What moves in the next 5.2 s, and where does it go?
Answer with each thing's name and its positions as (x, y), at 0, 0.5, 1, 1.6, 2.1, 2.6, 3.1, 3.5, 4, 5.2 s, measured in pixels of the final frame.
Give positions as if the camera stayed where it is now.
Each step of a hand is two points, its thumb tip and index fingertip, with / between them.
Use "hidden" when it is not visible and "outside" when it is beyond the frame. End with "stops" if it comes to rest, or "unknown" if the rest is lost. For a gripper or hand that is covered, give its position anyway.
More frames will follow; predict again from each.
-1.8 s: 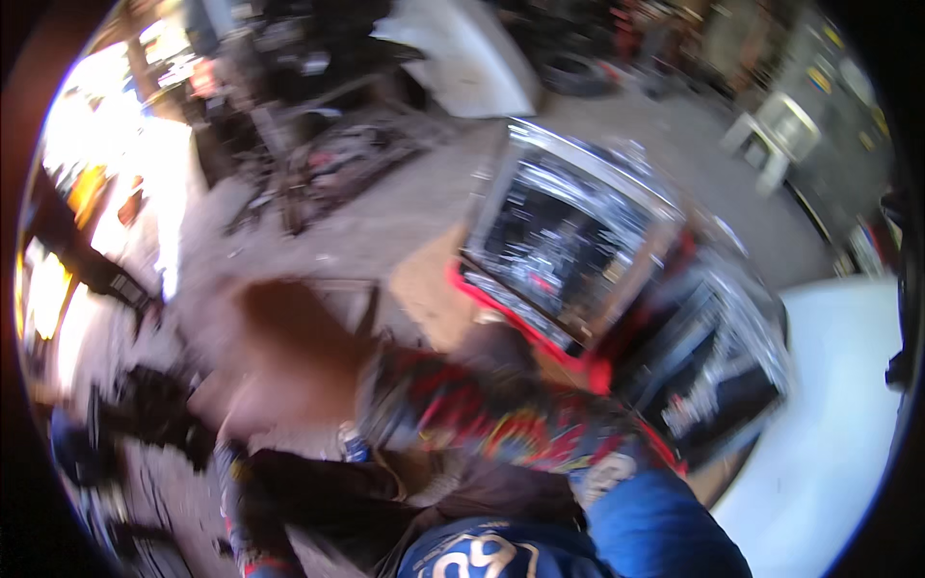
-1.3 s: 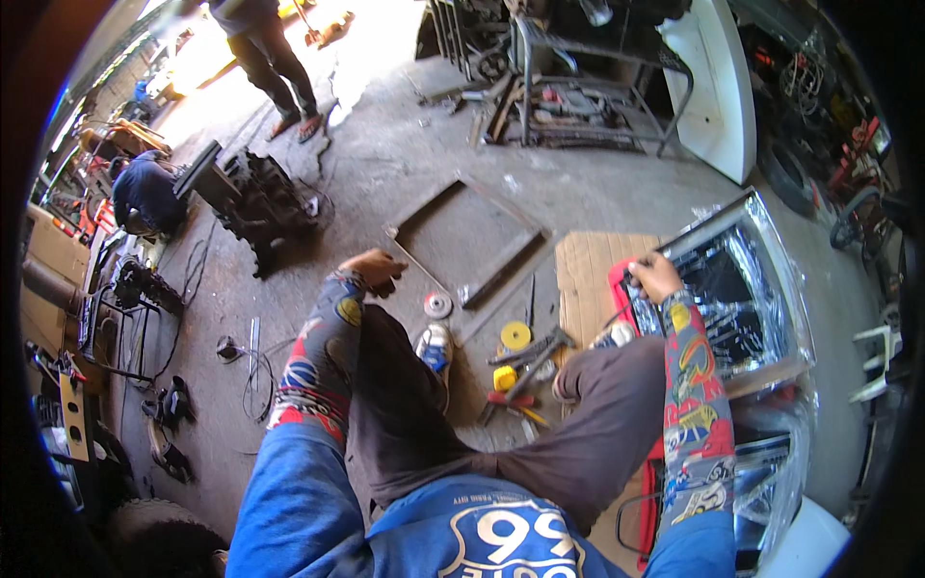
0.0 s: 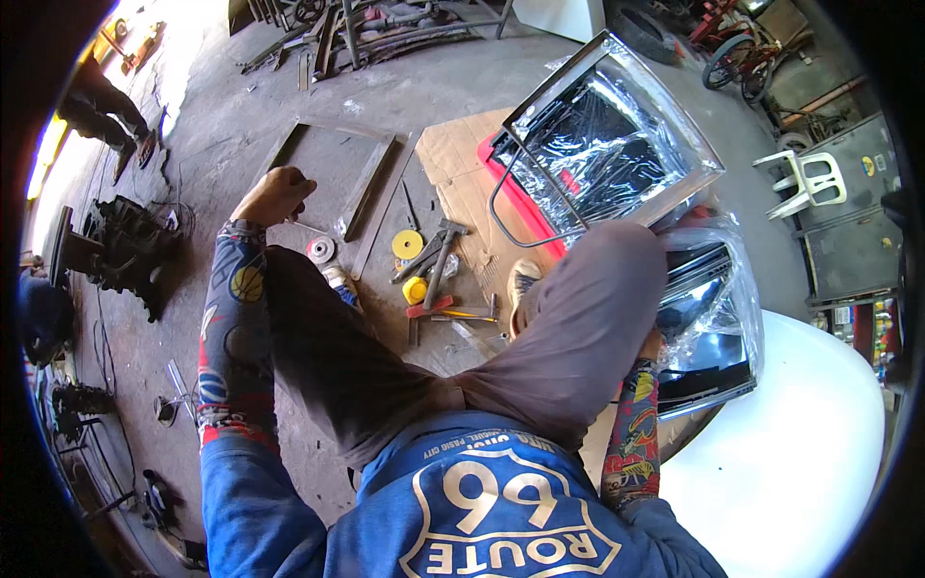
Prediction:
red car seat with slide rails and plastic wrap: (692, 325) (685, 290) (660, 267) (660, 267) (660, 267) (660, 267) (660, 267) (660, 267) (660, 267) (684, 322)
left hand: (312, 180)/(301, 197) (446, 226)/(445, 239) (513, 233)/(518, 244) (497, 238)/(492, 243) (472, 214)/(472, 224) (500, 188)/(500, 211) (453, 177)/(451, 158) (460, 133)/(460, 116) (496, 189)/(514, 208) (346, 163)/(342, 174)
right hand: (636, 326)/(629, 324) (576, 295)/(570, 302) (544, 246)/(531, 258) (548, 237)/(534, 250) (550, 240)/(545, 244) (575, 229)/(562, 247) (581, 230)/(569, 246) (589, 236)/(581, 249) (590, 244)/(572, 257) (590, 343)/(601, 352)

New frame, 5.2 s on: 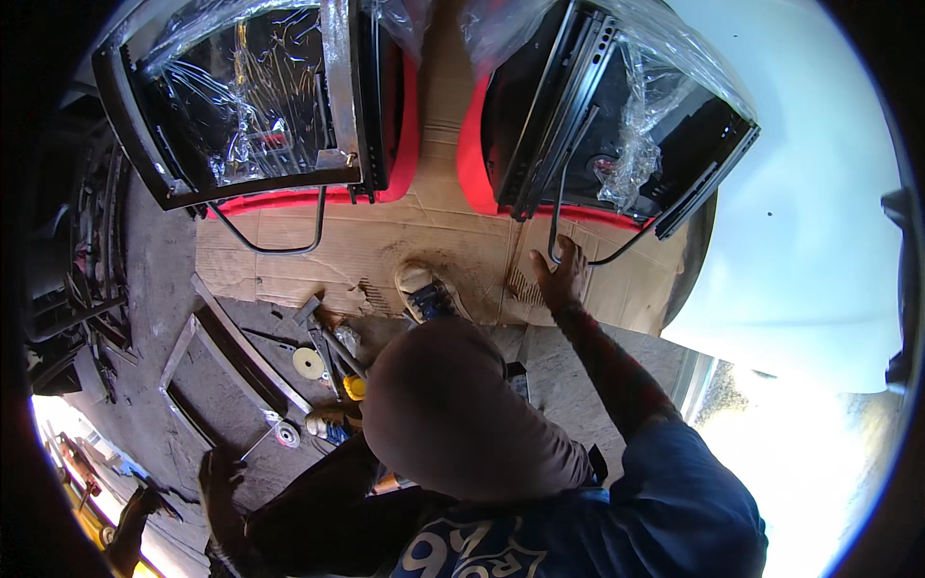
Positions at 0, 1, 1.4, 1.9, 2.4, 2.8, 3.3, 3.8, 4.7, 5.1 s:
red car seat with slide rails and plastic wrap: (614, 123) (581, 120) (581, 124) (575, 117) stops
low metal stool: (446, 419) (446, 419) (446, 419) (446, 419) (446, 419) (473, 413) (508, 450) (547, 461) (520, 423) (520, 423)
left hand: (215, 455)/(225, 450) (213, 448)/(222, 448) (231, 427)/(237, 426) (230, 425)/(236, 437) (233, 441)/(241, 457) (234, 443)/(229, 441) (280, 501)/(274, 493) (328, 533)/(330, 534) (304, 511)/(304, 508) (326, 501)/(317, 498)
right hand: (537, 249)/(557, 242) (478, 218)/(481, 242) (481, 264)/(493, 240) (635, 353)/(584, 261) (335, 381)/(325, 320) (447, 379)/(468, 353) (512, 410)/(530, 396) (562, 414)/(577, 393) (430, 461)/(409, 423) (383, 409)/(357, 361)

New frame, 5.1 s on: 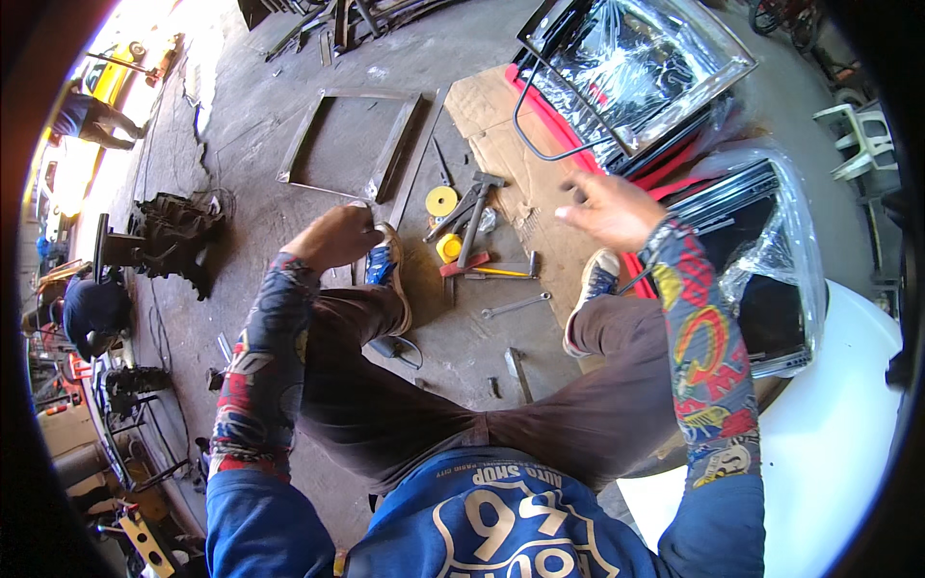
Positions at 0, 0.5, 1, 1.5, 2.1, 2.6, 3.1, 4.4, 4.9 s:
metal hammer: (476, 215) (479, 211) (485, 223) (505, 307) hidden hidden hidden (505, 296) (487, 302)
left hand: (380, 234)/(368, 229) (483, 249)/(472, 239) (492, 250)/(479, 247) (475, 304)/(470, 307) (468, 240)/(465, 248) (462, 298)/(456, 293) (461, 317)/(467, 319) (493, 295)/(487, 293) (483, 317)/(473, 307)
right hand: (563, 214)/(570, 190) (604, 239)/(611, 213) (561, 232)/(565, 201) (560, 246)/(570, 225) (493, 245)/(497, 232) (424, 234)/(423, 220) (475, 226)/(485, 202) (721, 305)/(721, 295) (813, 351)/(808, 353)

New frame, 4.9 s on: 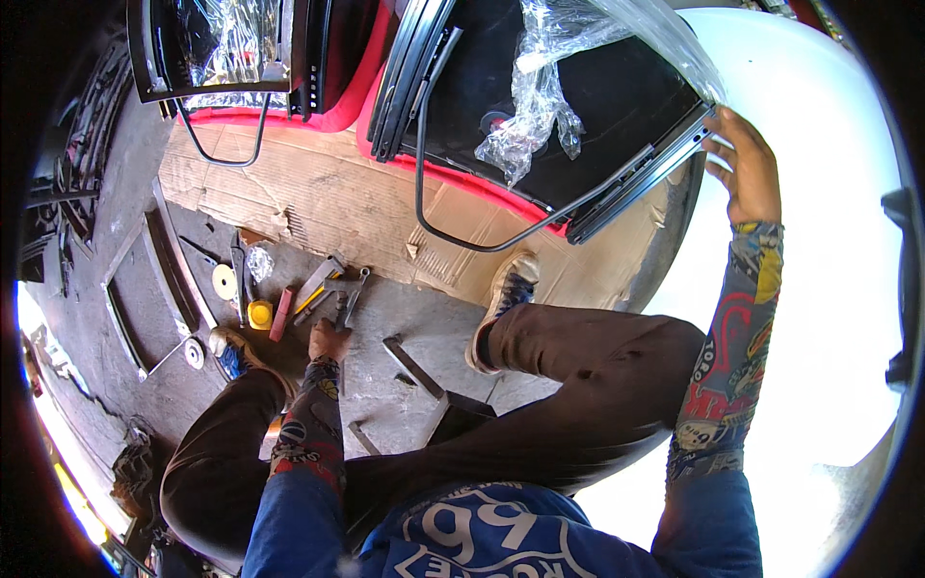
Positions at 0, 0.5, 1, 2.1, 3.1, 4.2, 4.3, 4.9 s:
metal hammer: (340, 312) (358, 342) (394, 319) (359, 237) (370, 221) (377, 214) stops
left hand: (346, 330)/(333, 327) (371, 338)/(371, 352) (406, 317)/(404, 334) (368, 232)/(366, 248) (385, 231)/(382, 241) (385, 231)/(390, 242) (385, 230)/(390, 240) (386, 224)/(383, 235)
right hand: (725, 109)/(716, 111) (734, 67)/(716, 53) (725, 134)/(706, 131) (460, 229)/(451, 237) (460, 233)/(446, 238) (458, 236)/(446, 243) (459, 238)/(446, 244) (458, 230)/(450, 236)

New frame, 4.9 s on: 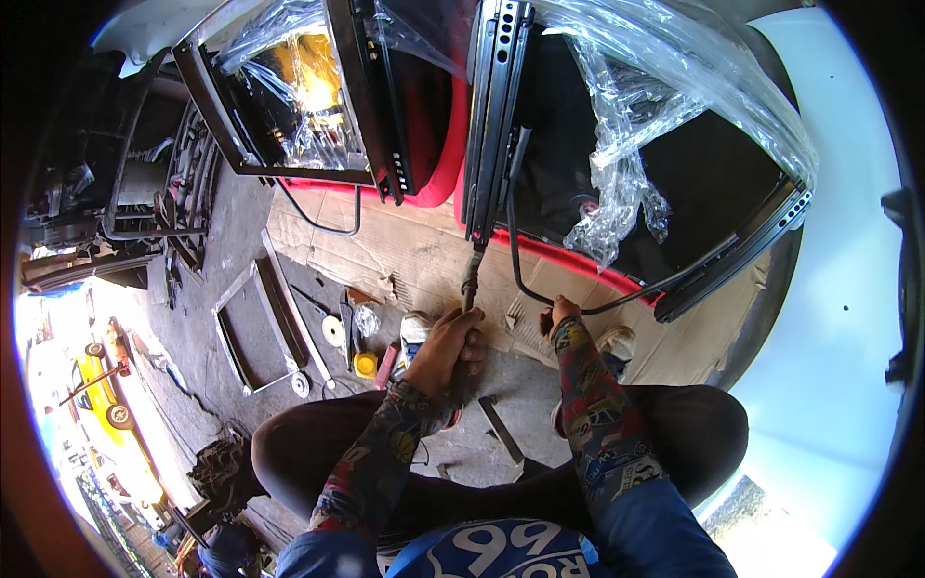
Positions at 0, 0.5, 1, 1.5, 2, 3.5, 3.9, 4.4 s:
metal hammer: (470, 296) (469, 325) (506, 318) (505, 337) (479, 309) stops
left hand: (477, 314)/(475, 322) (472, 330)/(479, 345) (478, 260)/(483, 256) (513, 333)/(494, 336) (482, 294)/(490, 305) (482, 288)/(480, 302) (480, 291)/(484, 305) (478, 280)/(488, 296)
right hand: (561, 293)/(553, 299) (575, 302)/(565, 298) (544, 322)/(551, 324) (568, 298)/(563, 304) (567, 292)/(562, 300) stops

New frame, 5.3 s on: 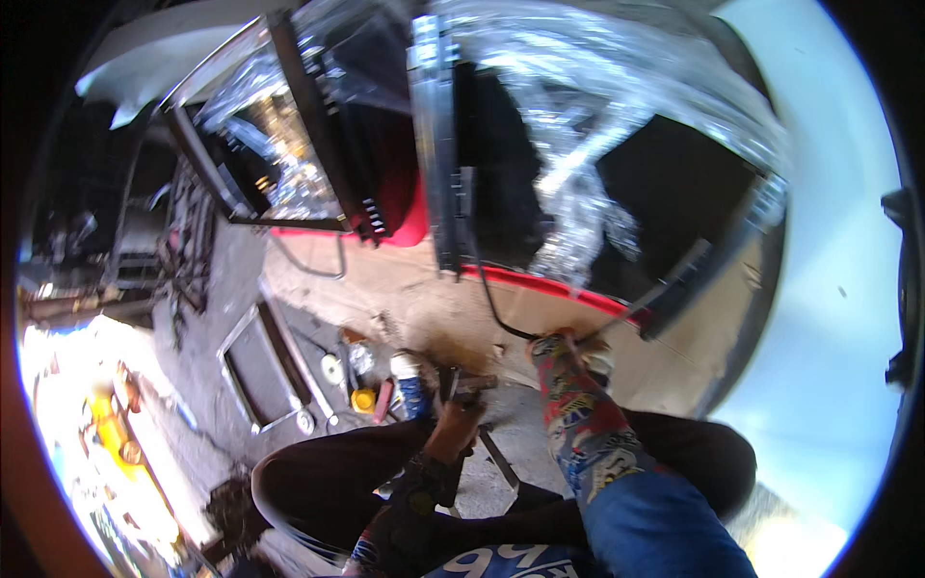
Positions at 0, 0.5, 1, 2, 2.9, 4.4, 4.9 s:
metal hammer: (462, 412) (513, 418) (555, 444) (617, 396) stops
left hand: (483, 406)/(475, 389) (534, 411)/(525, 421) (577, 431)/(569, 438) (635, 379)/(626, 388) stops
right hand: (560, 314)/(547, 326) (602, 334)/(593, 342) (817, 276)/(805, 261) (728, 225)/(755, 198) (753, 161)/(762, 155) (766, 160)/(761, 153) (760, 150)/(758, 141)

